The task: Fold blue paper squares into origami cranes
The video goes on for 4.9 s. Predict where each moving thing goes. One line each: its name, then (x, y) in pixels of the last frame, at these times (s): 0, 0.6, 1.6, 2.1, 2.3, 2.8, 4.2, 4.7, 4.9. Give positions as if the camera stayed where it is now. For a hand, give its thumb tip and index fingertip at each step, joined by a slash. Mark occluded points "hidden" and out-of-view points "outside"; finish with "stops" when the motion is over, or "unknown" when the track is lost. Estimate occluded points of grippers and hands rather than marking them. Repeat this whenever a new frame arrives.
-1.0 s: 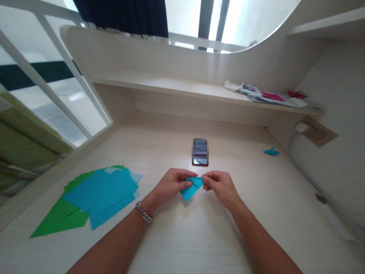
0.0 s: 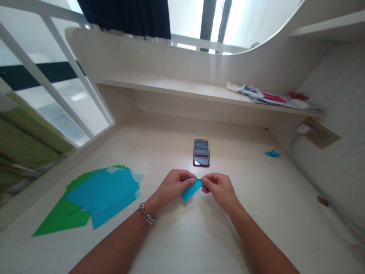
small folded blue paper: (192, 190) (191, 193) (193, 190) (187, 183) (191, 184) (189, 196) (193, 189) (194, 177) (198, 179)
left hand: (196, 180)/(198, 182) (197, 183)/(197, 185) (198, 181)/(198, 186) (191, 175)/(190, 180) (193, 177)/(192, 182) (197, 186)/(198, 189) (194, 176)/(193, 183) (199, 182)/(196, 179) (200, 189)/(200, 177)
right hand: (202, 179)/(201, 182) (201, 182)/(201, 187) (201, 183)/(200, 187) (213, 181)/(212, 183) (208, 180)/(206, 184) (202, 188)/(200, 191) (200, 185)/(201, 188) (201, 178)/(202, 181) (204, 175)/(204, 179)

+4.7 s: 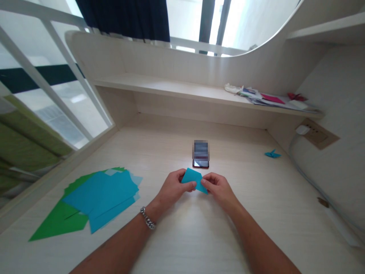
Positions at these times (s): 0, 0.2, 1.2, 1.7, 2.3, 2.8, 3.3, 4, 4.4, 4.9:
small folded blue paper: (194, 179) (198, 181) (196, 191) (194, 191) (193, 191) (192, 192) (192, 192) (192, 191) (193, 189) (193, 186)
left hand: (198, 184)/(196, 181) (199, 192)/(200, 179) (195, 185)/(196, 183) (192, 183)/(195, 183) (194, 179)/(194, 176) (197, 182)/(195, 178) (196, 183)/(195, 178) (195, 178)/(195, 176) stops
right hand: (200, 180)/(202, 183) (204, 177)/(204, 181) (205, 187)/(201, 185) (208, 184)/(201, 184) (200, 187)/(199, 182) (198, 188)/(198, 183) (198, 187)/(198, 184) stops

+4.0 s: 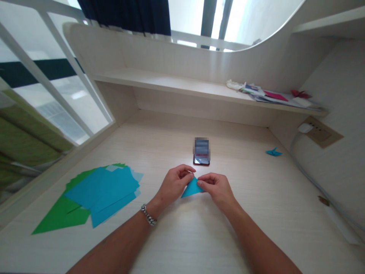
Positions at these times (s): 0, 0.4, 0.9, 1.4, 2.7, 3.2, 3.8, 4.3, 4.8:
small folded blue paper: (193, 188) (193, 186) (194, 183) (194, 181) (195, 183) (194, 183) (194, 189) (193, 185) (191, 185)
left hand: (195, 175)/(196, 172) (197, 177)/(195, 171) (196, 177)/(194, 171) (197, 178)/(195, 173) (196, 178)/(199, 173) (196, 178)/(199, 172) (198, 180)/(199, 177) stops
right hand: (198, 183)/(198, 180) (198, 182)/(199, 180) (199, 182)/(200, 179) (200, 182)/(200, 178) (200, 182)/(199, 183) (198, 181)/(197, 185) (199, 185)/(198, 192) (201, 184)/(199, 187) (203, 179)/(202, 179)

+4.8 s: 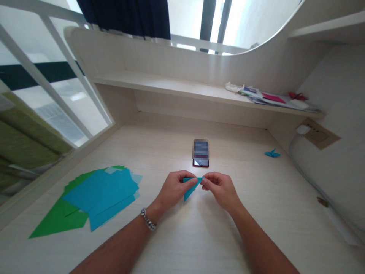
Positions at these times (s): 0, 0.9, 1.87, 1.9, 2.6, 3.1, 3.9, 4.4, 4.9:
small folded blue paper: (190, 187) (189, 191) (195, 189) (195, 189) (190, 179) (198, 192) (199, 183) (197, 176) (199, 176)
left hand: (198, 181)/(198, 181) (198, 183)/(198, 185) (198, 181)/(198, 184) (198, 182)/(198, 185) (191, 171)/(191, 174) (196, 186)/(200, 187) (198, 182)/(198, 178) stops
right hand: (203, 181)/(201, 181) (201, 182)/(200, 185) (201, 184)/(199, 187) (200, 185)/(198, 188) (210, 176)/(209, 180) (205, 182)/(205, 185) (205, 177)/(206, 175) (203, 177)/(203, 174) (201, 182)/(200, 177)

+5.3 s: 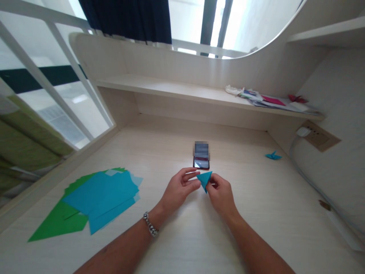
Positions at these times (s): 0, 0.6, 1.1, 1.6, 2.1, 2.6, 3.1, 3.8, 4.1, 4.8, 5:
small folded blue paper: (204, 180) (203, 187) (202, 188) (203, 188) (199, 182) (197, 181) (199, 182) (199, 186) (199, 187) (200, 190) (201, 192)
left hand: (201, 183)/(199, 172) (199, 180)/(201, 177) (200, 181)/(202, 177) (200, 183)/(202, 179) (195, 176)/(195, 172) (197, 180)/(193, 177) (200, 184)/(199, 179) (200, 182)/(204, 179) (201, 183)/(203, 180) (203, 185)/(205, 183) (203, 187)/(204, 187)
right hand: (206, 182)/(201, 181) (202, 185)/(200, 177) (200, 186)/(202, 177) (198, 186)/(202, 179) (209, 174)/(203, 176) (201, 183)/(204, 173) (204, 180)/(206, 173) (204, 181)/(201, 177) (203, 180)/(201, 178) (203, 180)/(200, 181) (203, 180)/(201, 184)

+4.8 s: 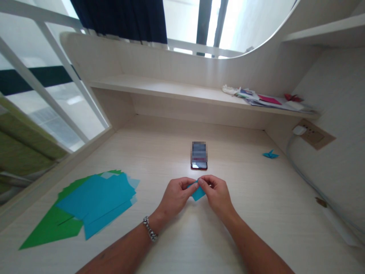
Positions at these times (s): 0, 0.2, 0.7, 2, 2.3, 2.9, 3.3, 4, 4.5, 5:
small folded blue paper: (198, 191) (199, 193) (196, 191) (193, 182) (194, 181) (195, 178) (196, 178) (193, 184) stops
left hand: (200, 185)/(202, 184) (201, 188)/(202, 188) (199, 184)/(198, 185) (195, 180)/(193, 180) (195, 180)/(193, 180) (197, 182)/(196, 183) (199, 186)/(197, 182) (192, 178)/(191, 180) (194, 179)/(193, 182) (194, 181)/(193, 180)
right hand: (200, 181)/(198, 182) (200, 181)/(199, 185) (197, 186)/(198, 187) (195, 184)/(196, 186) (195, 183)/(196, 186) (197, 184)/(198, 189) (198, 183)/(199, 191) (195, 189)/(199, 196) (201, 179)/(201, 183) (198, 184)/(200, 187)

